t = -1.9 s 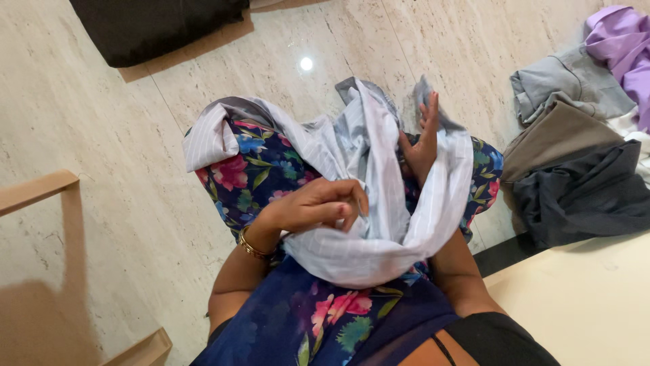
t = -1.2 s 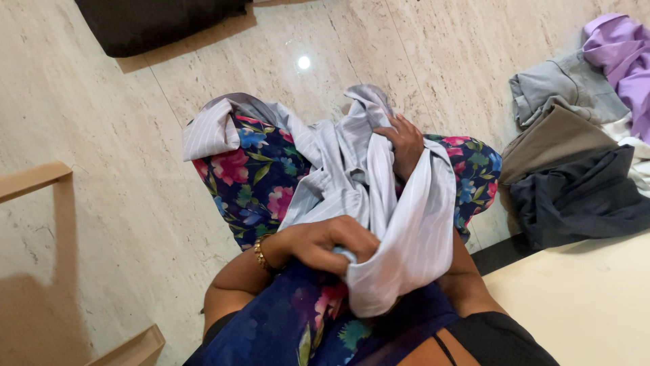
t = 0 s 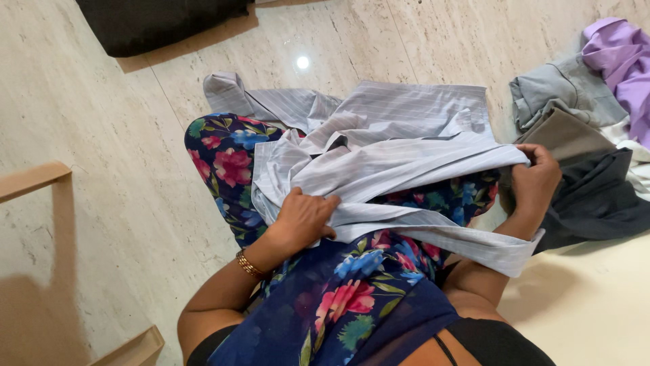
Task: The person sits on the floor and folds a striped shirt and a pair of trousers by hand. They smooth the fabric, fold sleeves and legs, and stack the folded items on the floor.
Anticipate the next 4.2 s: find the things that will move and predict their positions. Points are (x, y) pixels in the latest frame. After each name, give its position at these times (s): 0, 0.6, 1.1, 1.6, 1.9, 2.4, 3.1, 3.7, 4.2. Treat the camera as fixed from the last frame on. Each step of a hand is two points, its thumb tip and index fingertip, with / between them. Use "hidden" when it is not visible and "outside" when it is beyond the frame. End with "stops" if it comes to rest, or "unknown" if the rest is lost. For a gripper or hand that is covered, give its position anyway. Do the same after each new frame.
light blue striped shirt: (381, 158) (382, 161) (403, 195) (389, 75) (388, 71) (384, 68) (389, 70) stops
left hand: (334, 229)/(332, 204) (205, 181)/(213, 179) (239, 239)/(249, 243) unknown
right hand: (517, 156)/(518, 147) (604, 162)/(606, 167) (565, 150)/(581, 142) (419, 115)/(441, 79) (396, 144)/(399, 136) (406, 134)/(425, 125) (412, 110)/(419, 114) (397, 122)/(400, 119) (396, 122)/(400, 120)

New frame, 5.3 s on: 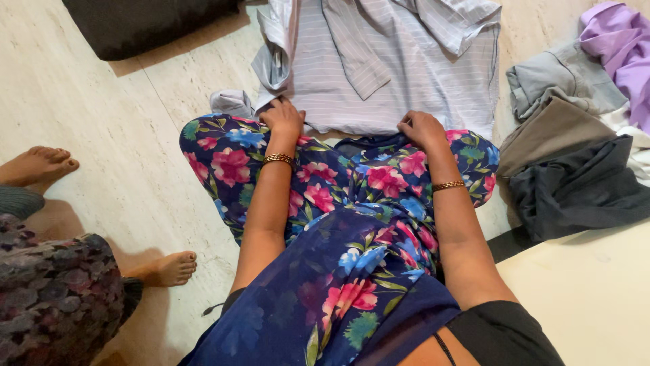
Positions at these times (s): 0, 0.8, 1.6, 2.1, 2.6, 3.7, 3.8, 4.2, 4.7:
light blue striped shirt: (381, 69) (372, 67) (359, 67) stops
left hand: (306, 112)/(285, 104) (267, 68)/(237, 62) (311, 116)/(299, 98) (303, 117)/(296, 107) (306, 118)/(297, 109) (296, 112)/(286, 89) stops
right hand: (400, 126)/(405, 125) (399, 126)/(404, 125) (397, 127)/(403, 126) (397, 122)/(403, 126) (394, 128)/(401, 128) (369, 127)/(364, 109) (361, 130)/(353, 112) (356, 136)/(349, 115) (359, 134)/(360, 124)

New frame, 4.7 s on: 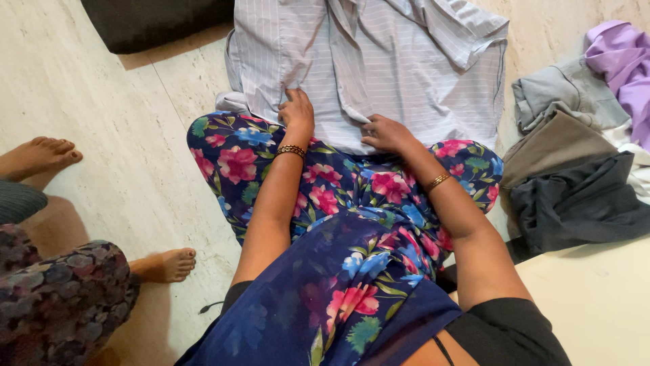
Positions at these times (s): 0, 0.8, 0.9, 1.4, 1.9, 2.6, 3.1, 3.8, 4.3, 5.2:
light blue striped shirt: (368, 73) (364, 73) (366, 74) (360, 64) (351, 62) (350, 64) (356, 60) (354, 65) (355, 63) (351, 55)
left hand: (305, 112)/(295, 89) (306, 113)/(294, 90) (308, 115)/(295, 90) (282, 71)/(282, 42) (247, 66)/(245, 34) (302, 107)/(297, 80) (303, 109)/(303, 83) (302, 106)/(303, 81) stops
right hand: (365, 138)/(367, 128) (397, 128)/(408, 104) (392, 133)/(400, 105) (384, 145)/(381, 110) (346, 137)/(351, 104) (383, 116)/(384, 107) (494, 7)/outside (376, 87)/(395, 61) (397, 79)/(418, 52) (383, 72)/(401, 47)

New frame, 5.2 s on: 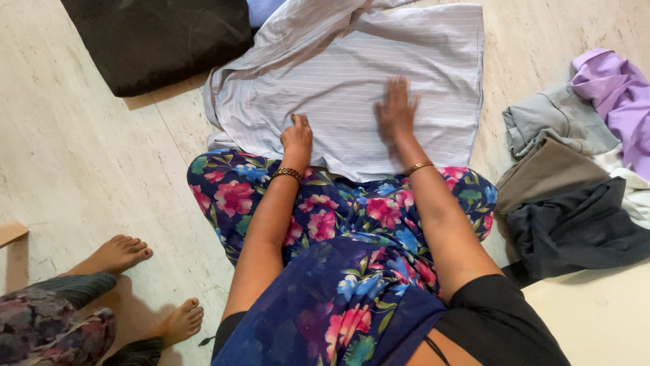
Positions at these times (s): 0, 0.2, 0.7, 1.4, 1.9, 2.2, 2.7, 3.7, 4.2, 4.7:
light blue striped shirt: (347, 89) (351, 91) (348, 93) (355, 100) (353, 110) (362, 111) (365, 115) (364, 121) (371, 112) (379, 92)
left hand: (302, 135)/(300, 114) (302, 134)/(300, 116) (303, 136)/(298, 117) (246, 142)/(234, 126) (255, 154)/(242, 144) (252, 116)/(250, 109) (161, 176)/(180, 158) (245, 313)/(259, 294) (185, 142)/(200, 122) (346, 51)/(334, 42)
right hand: (379, 104)/(395, 80) (324, 122)/(327, 95) (471, 120)/(496, 111) (448, 171)/(467, 172) (468, 157)/(470, 155) (492, 145)/(490, 142) (495, 147)/(492, 143) (505, 171)/(504, 170) (512, 145)/(510, 144) (421, 125)/(437, 106)

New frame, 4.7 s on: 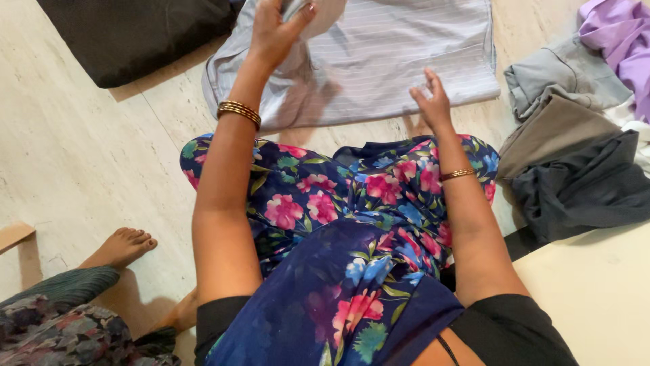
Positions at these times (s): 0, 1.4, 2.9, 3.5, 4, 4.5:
left hand: (321, 13)/(307, 5) (222, 101)/(215, 95) (223, 105)/(215, 101) (240, 107)/(226, 103) (244, 109)/(204, 98) (236, 120)/(188, 95)
right hand: (412, 89)/(428, 68) (444, 89)/(454, 73) (465, 84)/(467, 87) (460, 77)/(474, 74) (470, 87)/(476, 90) (464, 92)/(471, 89)

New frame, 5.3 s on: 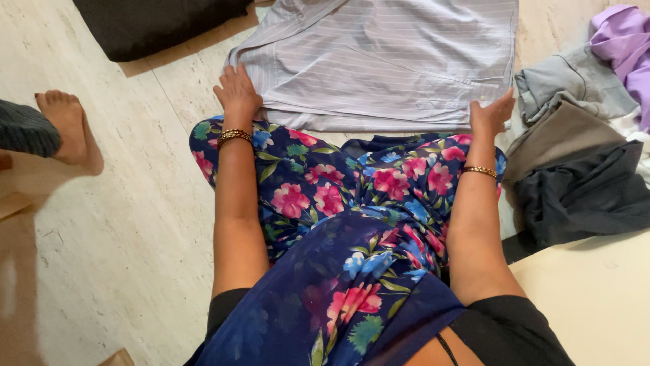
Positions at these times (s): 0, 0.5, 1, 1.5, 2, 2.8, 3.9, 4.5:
left hand: (253, 95)/(239, 62) (315, 97)/(318, 77) (319, 104)/(308, 71) (318, 107)/(303, 70) (317, 108)/(298, 70) (316, 104)/(295, 71) (337, 108)/(319, 71) (338, 108)/(320, 71)
right hand: (472, 99)/(514, 86) (408, 112)/(424, 86) (405, 116)/(419, 88) stops

